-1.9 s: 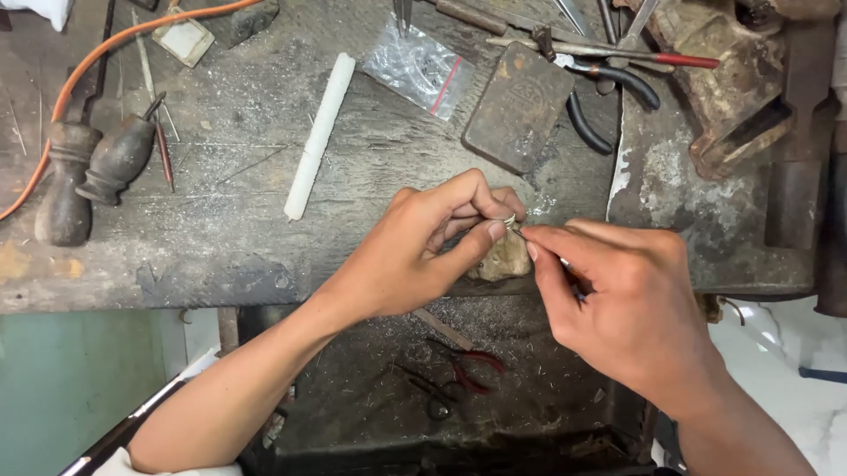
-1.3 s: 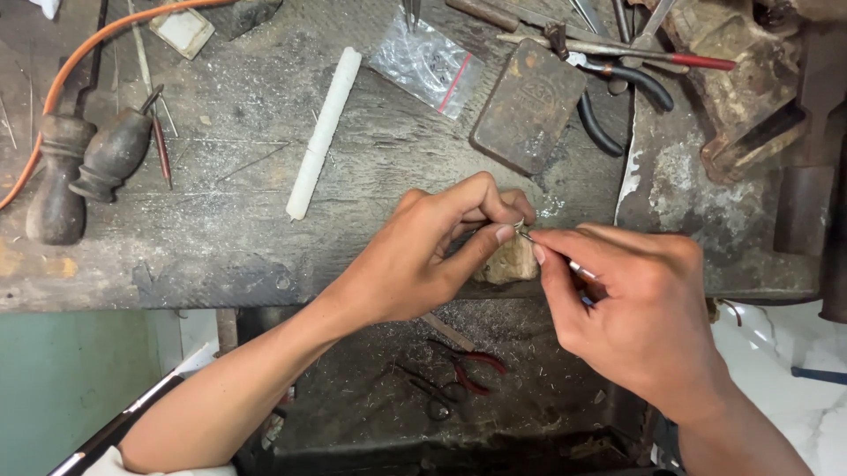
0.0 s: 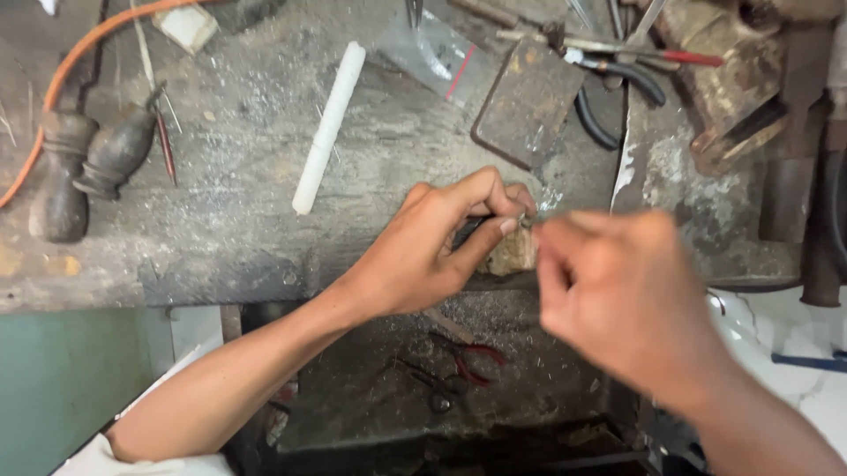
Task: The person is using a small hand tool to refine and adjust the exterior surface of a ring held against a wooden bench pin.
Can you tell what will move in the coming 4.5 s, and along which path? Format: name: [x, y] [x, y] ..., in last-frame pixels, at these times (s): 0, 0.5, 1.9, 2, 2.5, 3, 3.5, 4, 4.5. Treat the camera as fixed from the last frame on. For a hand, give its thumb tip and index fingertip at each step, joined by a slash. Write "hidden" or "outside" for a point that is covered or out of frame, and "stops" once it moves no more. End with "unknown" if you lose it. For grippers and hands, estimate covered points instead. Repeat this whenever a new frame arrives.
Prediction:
awl-like tool with round wooden handle: [566, 264] [623, 233] [657, 113] stops
needle file with dark red handle: hidden hidden hidden hidden [619, 231] [621, 229] [607, 248] hidden hidden
left hand: [508, 230]/[505, 229] [508, 226]/[508, 225] [512, 207]/[515, 209] [512, 208]/[515, 208] [509, 209]/[514, 209] [509, 216]/[517, 216] [508, 208]/[529, 211] [517, 204]/[532, 206] [518, 203]/[526, 206]
right hand: [557, 248]/[545, 271] [589, 216]/[573, 208] [598, 234]/[578, 211] [598, 239]/[578, 209] [590, 238]/[576, 209] [598, 225]/[584, 206] [587, 237]/[567, 225] [572, 228]/[550, 214] [573, 228]/[549, 214]

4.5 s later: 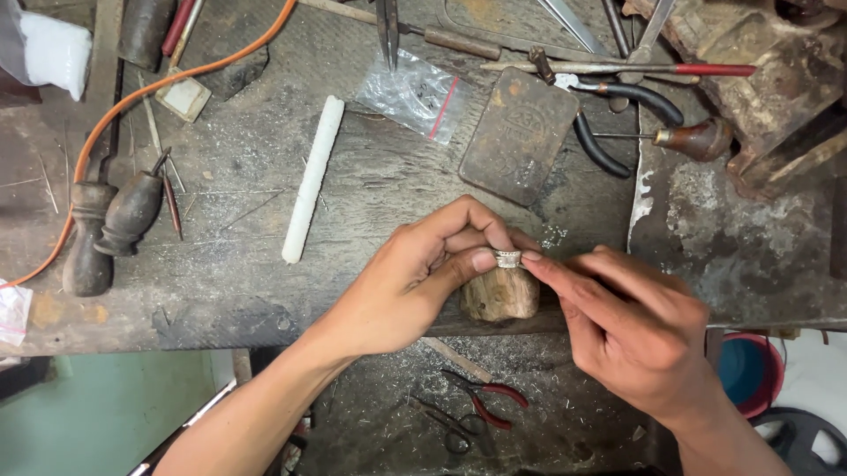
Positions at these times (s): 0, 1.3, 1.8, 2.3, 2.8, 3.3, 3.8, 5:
left hand: [492, 254]/[500, 257] [489, 258]/[503, 263] [491, 255]/[499, 256] [488, 258]/[501, 261] [483, 259]/[499, 260] [487, 259]/[500, 261] [487, 262]/[504, 262] [505, 288]/[513, 264]
right hand: [569, 272]/[536, 260] [577, 269]/[535, 266] [574, 262]/[533, 259] [572, 271]/[534, 265] [563, 267]/[536, 263] [579, 273]/[536, 262] [583, 266]/[535, 263] [591, 291]/[545, 271]

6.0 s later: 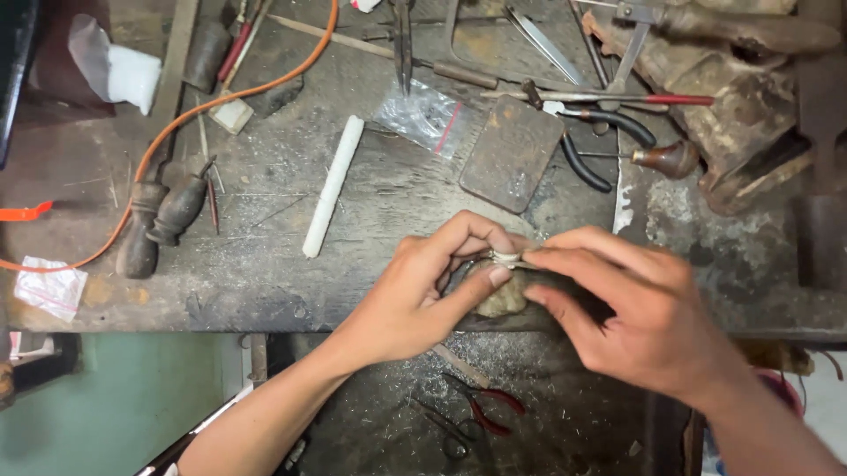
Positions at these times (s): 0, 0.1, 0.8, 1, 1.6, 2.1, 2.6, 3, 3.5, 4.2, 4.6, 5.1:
silver ring: [506, 258] [507, 250] [525, 295] [525, 297] [526, 299] [492, 252] [492, 264] stops
awl-like tool with round wooden handle: [642, 157] [642, 157] [642, 157] [642, 157] [642, 157] [642, 157] [640, 156] [611, 223] [571, 317] [559, 313] stops
needle file with dark red handle: [572, 276] [577, 274] [608, 309] [608, 310] [605, 314] [647, 226] [645, 251] stops
left hand: [508, 273]/[511, 258] [505, 263]/[508, 246] [525, 313]/[524, 283] [525, 312]/[520, 287] [528, 313]/[523, 291] [498, 267]/[496, 247] [492, 282]/[487, 268] [482, 277]/[495, 267] [486, 280]/[486, 280] [487, 274]/[463, 281] [480, 273]/[459, 277] [480, 270]/[476, 279]
right hand: [533, 288]/[528, 258] [524, 286]/[536, 248] [545, 292]/[562, 278] [544, 296]/[559, 279] [543, 295]/[563, 281] [651, 229]/[619, 202] [669, 162]/[648, 125] [677, 190]/[639, 144] [538, 307]/[524, 284] [523, 294]/[512, 273] [521, 290]/[510, 274] [519, 289]/[512, 278]

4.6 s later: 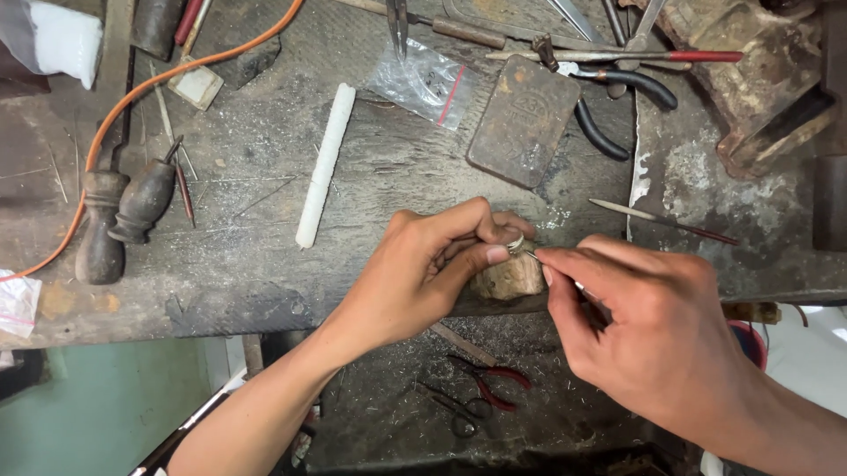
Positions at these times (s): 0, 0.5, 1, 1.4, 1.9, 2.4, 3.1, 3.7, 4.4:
awl-like tool with round wooden handle: [582, 288] [563, 291] [549, 294] [540, 290] [543, 289] [549, 272] [554, 299] [566, 287] [563, 300]
left hand: [503, 254]/[482, 259] [503, 250]/[500, 260] [504, 252]/[518, 249] [502, 250]/[519, 249] [507, 258]/[522, 252] [500, 253]/[516, 261] [495, 259]/[520, 263] [505, 259]/[500, 271] [504, 256]/[496, 268]
right hand: [547, 270]/[536, 253] [545, 268]/[537, 257] [544, 265]/[537, 262] [545, 265]/[534, 257] [547, 267]/[546, 270] [547, 264]/[542, 266] [550, 271]/[547, 281] [553, 261]/[531, 263] [551, 265]/[534, 267]

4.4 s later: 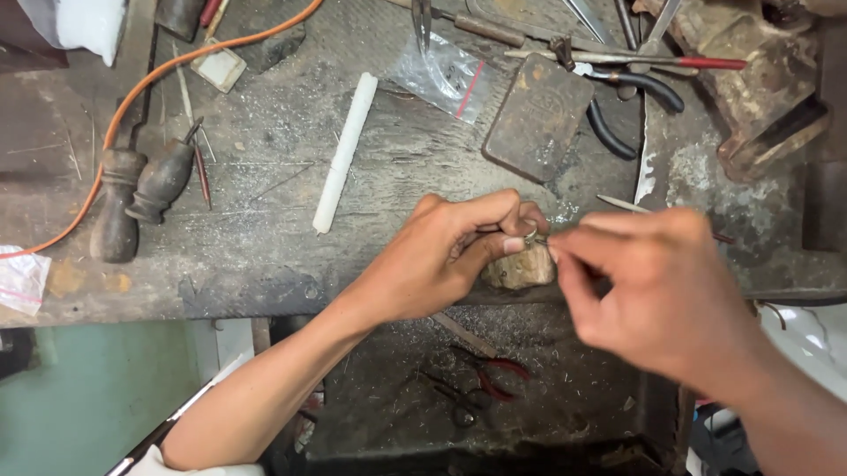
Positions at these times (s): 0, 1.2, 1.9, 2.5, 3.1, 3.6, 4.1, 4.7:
awl-like tool with round wooden handle: [596, 275] [602, 279] [599, 274] [597, 286] [599, 255] [601, 253] [599, 252] [601, 272]
left hand: [520, 245]/[514, 255] [520, 236]/[505, 248] [520, 232]/[497, 245] [516, 238]/[511, 249] [517, 241]/[511, 246] [521, 241]/[513, 248] [521, 242]/[514, 249] [519, 246]/[517, 254]

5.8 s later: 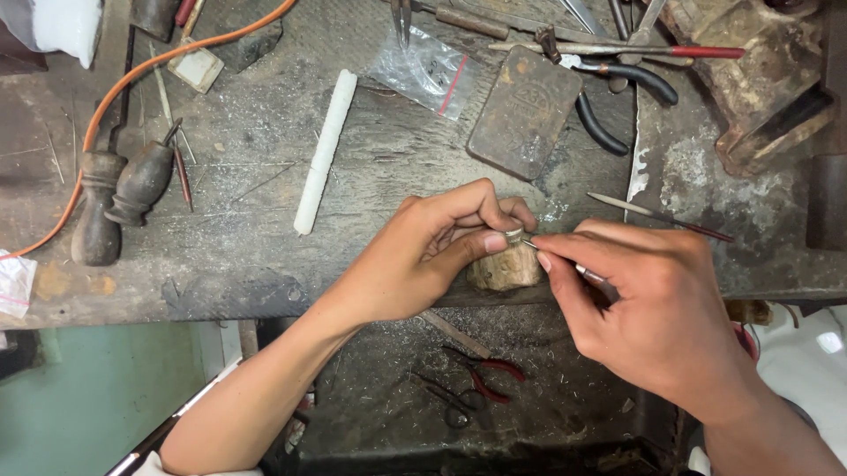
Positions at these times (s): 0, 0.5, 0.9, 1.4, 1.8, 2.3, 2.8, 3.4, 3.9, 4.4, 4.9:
awl-like tool with round wooden handle: [584, 271] [581, 271] [584, 256] [585, 260] [578, 282] [570, 289] [573, 280] [584, 268] [585, 268] [586, 253] [585, 255]
right hand: [546, 254]/[534, 245] [543, 250]/[536, 253] [542, 246]/[535, 249] [547, 249]/[534, 248] [549, 257]/[533, 262] [552, 264]/[538, 273] [545, 253]/[539, 264] [546, 252]/[533, 237] [541, 248]/[533, 242] [544, 250]/[533, 245] [550, 249]/[529, 252]

